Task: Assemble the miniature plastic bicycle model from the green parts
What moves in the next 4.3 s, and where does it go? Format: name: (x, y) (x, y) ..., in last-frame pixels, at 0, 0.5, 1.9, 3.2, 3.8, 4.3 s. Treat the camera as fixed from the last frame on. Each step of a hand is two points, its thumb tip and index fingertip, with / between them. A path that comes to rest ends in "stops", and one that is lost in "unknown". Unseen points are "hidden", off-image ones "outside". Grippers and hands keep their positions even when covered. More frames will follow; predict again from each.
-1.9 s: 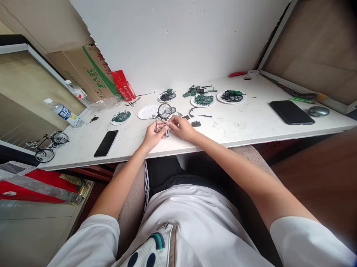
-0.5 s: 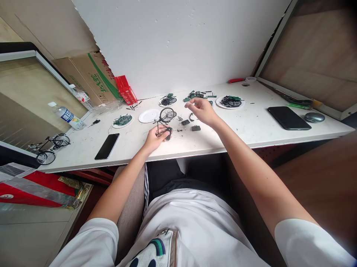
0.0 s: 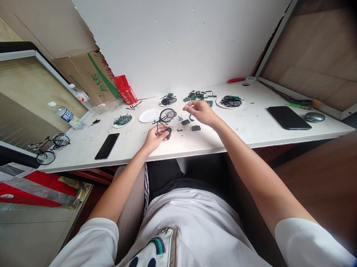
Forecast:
right hand: (182, 106)/(185, 112) (201, 121)/(199, 117) (175, 119)/(172, 120) (167, 128)/(171, 130) (168, 129)/(172, 131) (175, 117)/(170, 120)

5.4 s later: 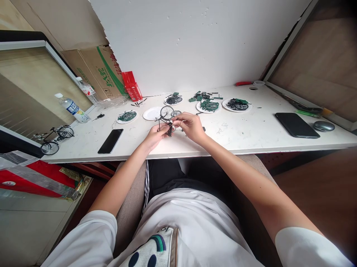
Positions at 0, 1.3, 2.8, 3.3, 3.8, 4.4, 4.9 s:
partly assembled miniature bicycle: (166, 121) (167, 122) (165, 120) (163, 119) (160, 117) stops
small black screwdriver: (194, 116) hidden hidden hidden (172, 125) (172, 126) hidden
left hand: (170, 126)/(171, 126) (172, 127)/(171, 126) (174, 131)/(170, 124) (172, 129)/(167, 123) (170, 128)/(165, 121) stops
right hand: (173, 122)/(172, 122) (178, 123)/(171, 126) (174, 127)/(180, 131) (175, 129)/(178, 131) (170, 127)/(174, 133) stops

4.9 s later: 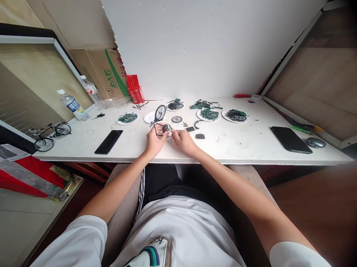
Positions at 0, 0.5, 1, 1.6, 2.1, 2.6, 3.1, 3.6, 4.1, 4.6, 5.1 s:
small black screwdriver: hidden hidden hidden hidden (174, 127) hidden hidden hidden hidden hidden (207, 128)
right hand: (171, 129)/(173, 140) (173, 134)/(177, 138) (171, 126)/(175, 137) (170, 129)/(173, 140) (176, 124)/(178, 133) (204, 122)/(203, 125) (205, 126)/(204, 127) (199, 127)/(191, 128) (200, 127)/(193, 128) (192, 127)/(189, 128) (181, 135)/(180, 136)

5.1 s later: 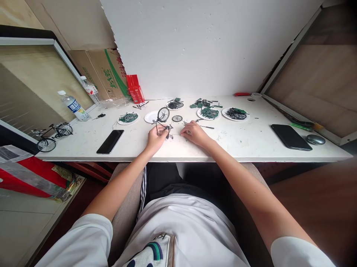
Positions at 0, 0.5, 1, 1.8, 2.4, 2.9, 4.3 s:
partly assembled miniature bicycle: (163, 123) (167, 124) (170, 126) (172, 127) (169, 126) (168, 125) (168, 119)
tiny bicycle pedal crank: (182, 135) (179, 128) (174, 130) hidden hidden hidden hidden
left hand: (170, 129)/(167, 127) (172, 130)/(169, 130) (172, 131)/(170, 132) (175, 136)/(172, 131) (173, 129)/(170, 130) (172, 127)/(168, 129) (172, 124)/(169, 122)
right hand: (182, 134)/(181, 136) (179, 128)/(179, 125) (173, 129)/(175, 129) (174, 129)/(176, 129) (174, 130)/(175, 130) (175, 127)/(176, 126) (189, 128)/(187, 129)

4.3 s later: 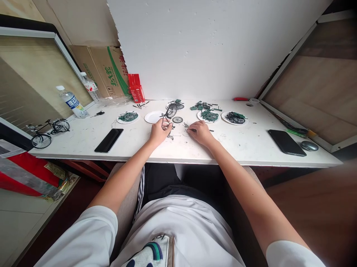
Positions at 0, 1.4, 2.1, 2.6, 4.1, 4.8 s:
partly assembled miniature bicycle: (169, 119) (171, 120) (174, 122) (175, 124) stops
left hand: (172, 124)/(170, 123) (174, 125)/(171, 124) (178, 123)/(175, 126) (179, 126)/(177, 128) stops
right hand: (189, 130)/(187, 131) (188, 131)/(187, 133) (186, 124)/(184, 126) (181, 128)/(179, 129) stops

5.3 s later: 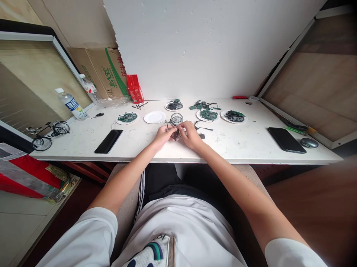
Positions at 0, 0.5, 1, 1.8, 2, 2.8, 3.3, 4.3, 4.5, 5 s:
right hand: (179, 127)/(178, 130) (178, 129)/(178, 131) (179, 128)/(176, 129) (178, 128)/(177, 129) (180, 127)/(179, 129) (186, 122)/(185, 128) (185, 125)/(185, 128) (179, 126)/(178, 128) stops

